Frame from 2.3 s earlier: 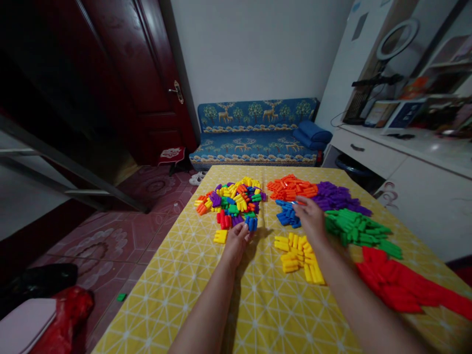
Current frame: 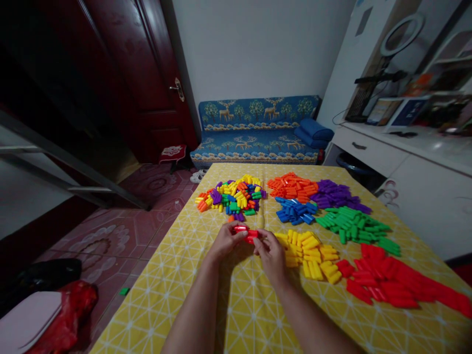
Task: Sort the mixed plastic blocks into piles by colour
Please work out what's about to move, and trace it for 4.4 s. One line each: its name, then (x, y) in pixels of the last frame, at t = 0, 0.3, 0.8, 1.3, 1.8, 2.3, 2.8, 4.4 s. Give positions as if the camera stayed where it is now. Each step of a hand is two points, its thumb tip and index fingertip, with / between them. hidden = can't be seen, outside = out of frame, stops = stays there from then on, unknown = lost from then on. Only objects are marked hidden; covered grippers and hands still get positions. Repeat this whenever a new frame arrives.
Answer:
red block: (240, 230) (242, 227) (226, 223) (247, 241) (251, 241) (252, 244) (251, 248) (260, 254)
orange block: hidden hidden (232, 221) (232, 221) (232, 221) (222, 215) (224, 220) (220, 217)
left hand: (250, 232)/(247, 230) (250, 227)/(247, 226) (225, 214)/(229, 221) (252, 228)/(255, 224) (251, 229)/(253, 225) (235, 228)/(233, 218) (223, 217)/(225, 219) (230, 217)/(233, 222)

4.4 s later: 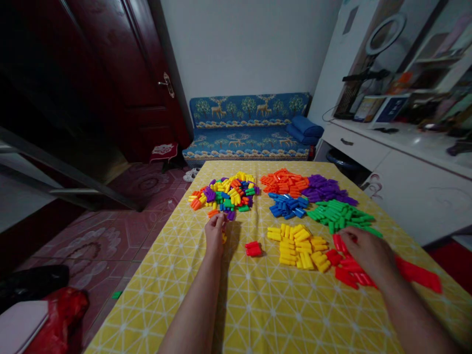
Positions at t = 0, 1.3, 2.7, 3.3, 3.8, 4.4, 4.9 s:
yellow block: (223, 237) (224, 239) (240, 235) (266, 237) stops
orange block: (213, 213) (213, 213) (213, 213) (217, 213) (223, 214) (251, 235) hidden
left hand: (224, 214)/(227, 218) (226, 215)/(228, 218) (211, 211)/(235, 207) (222, 221)/(221, 210) (220, 214)/(223, 215) (247, 233)/(246, 234) (242, 220)/(242, 224)

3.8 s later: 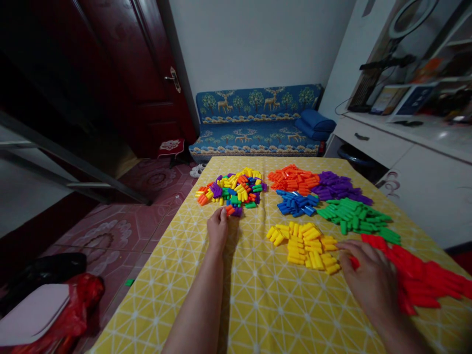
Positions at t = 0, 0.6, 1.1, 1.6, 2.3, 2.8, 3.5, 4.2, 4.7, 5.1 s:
orange block: (229, 210) (258, 232) hidden hidden hidden hidden hidden hidden hidden hidden
yellow block: hidden hidden hidden hidden hidden (233, 225) (247, 229) (300, 228) hidden hidden
green block: hidden hidden hidden hidden hidden hidden (214, 234) hidden hidden (248, 228)
left hand: (227, 210)/(229, 211) (255, 230)/(253, 231) (249, 217)/(249, 221) (231, 208)/(232, 211) (251, 211)/(247, 201) (238, 233)/(235, 212) (245, 236)/(249, 222) (237, 225)/(237, 218) (221, 232)/(223, 219) (248, 226)/(243, 219)
right hand: (343, 252)/(338, 247) (258, 234)/(256, 230) (274, 204)/(277, 196) (249, 240)/(243, 237) (249, 239)/(243, 238) (250, 237)/(245, 235) (249, 235)/(251, 223) (298, 222)/(295, 222) (250, 244)/(243, 244) (255, 239)/(256, 226)

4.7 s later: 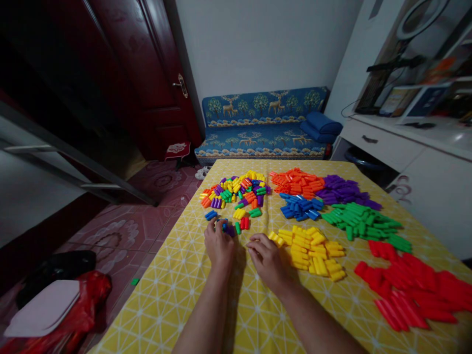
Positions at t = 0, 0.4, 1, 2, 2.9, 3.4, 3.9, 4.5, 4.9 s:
green block: hidden (250, 232) (264, 236) hidden hidden hidden hidden hidden hidden
green block: (237, 228) hidden hidden hidden (260, 227) (259, 240) (361, 223) hidden hidden
green block: hidden hidden (237, 227) (237, 227) (237, 227) (237, 227) (237, 227) (244, 230) (248, 232)
left hand: (224, 235)/(226, 222) (250, 230)/(245, 222) (252, 230)/(253, 228) (259, 233)/(265, 223) (256, 228)/(259, 227) (256, 228)/(258, 222) (243, 227)/(248, 222) (234, 225)/(235, 216) (250, 224)/(246, 217)
right hand: (252, 247)/(245, 247) (257, 242)/(258, 229) (274, 235)/(269, 227) unknown

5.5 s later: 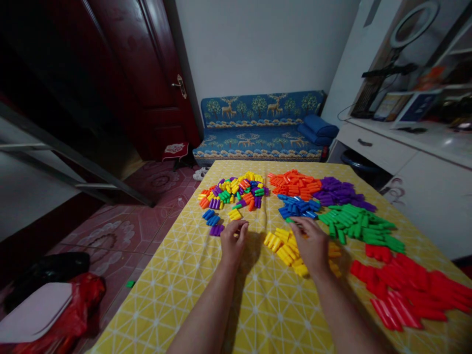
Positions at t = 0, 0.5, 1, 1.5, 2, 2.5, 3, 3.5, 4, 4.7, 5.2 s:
green block: (289, 220) (341, 221) hidden hidden hidden hidden hidden hidden hidden hidden hidden
blue block: (208, 214) (209, 215) (220, 211) (243, 214) (267, 231) (274, 199) (273, 205) stops
blue block: (213, 220) (218, 221) (225, 222) (232, 227) (245, 233) (250, 235) (241, 232) (284, 200) (279, 209) hidden hidden
purple block: (216, 230) hidden hidden hidden (246, 248) (242, 244) (240, 243) (241, 243) (239, 242) (266, 228) (324, 192)
left hand: (246, 225)/(248, 225) (223, 223)/(215, 211) (228, 220)/(227, 210) (242, 223)/(245, 223) (256, 235)/(257, 237) (249, 227)/(254, 230) (238, 217)/(252, 216) (239, 217)/(255, 219) (237, 216)/(254, 217) (252, 228)/(253, 228) (246, 226)/(245, 218)
right hand: (294, 225)/(291, 221) (332, 221)/(343, 213) (295, 226)/(293, 218) (280, 232)/(277, 221) (269, 234)/(268, 232) (278, 206)/(273, 205) (248, 228)/(244, 223) (282, 199)/(281, 196) (274, 208)/(271, 206) (270, 223)/(269, 219) (319, 195)/(323, 187)

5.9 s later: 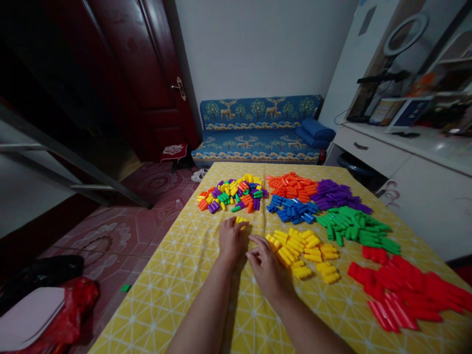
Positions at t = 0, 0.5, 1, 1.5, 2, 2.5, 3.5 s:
yellow block: (241, 221) (246, 227) (270, 233) (289, 227) hidden hidden hidden
red block: hidden hidden hidden (234, 234) (240, 234) (249, 235) hidden
left hand: (242, 230)/(248, 224) (242, 226)/(245, 227) (260, 237)/(255, 248) (227, 217)/(240, 219) (230, 217)/(247, 217) (237, 222)/(258, 219) (239, 225)/(256, 218)
right hand: (253, 254)/(249, 237) (255, 252)/(258, 231) (272, 238)/(270, 227) (288, 226)/(287, 218) (279, 236)/(276, 234) (250, 250)/(241, 237) (402, 273)/(378, 252)

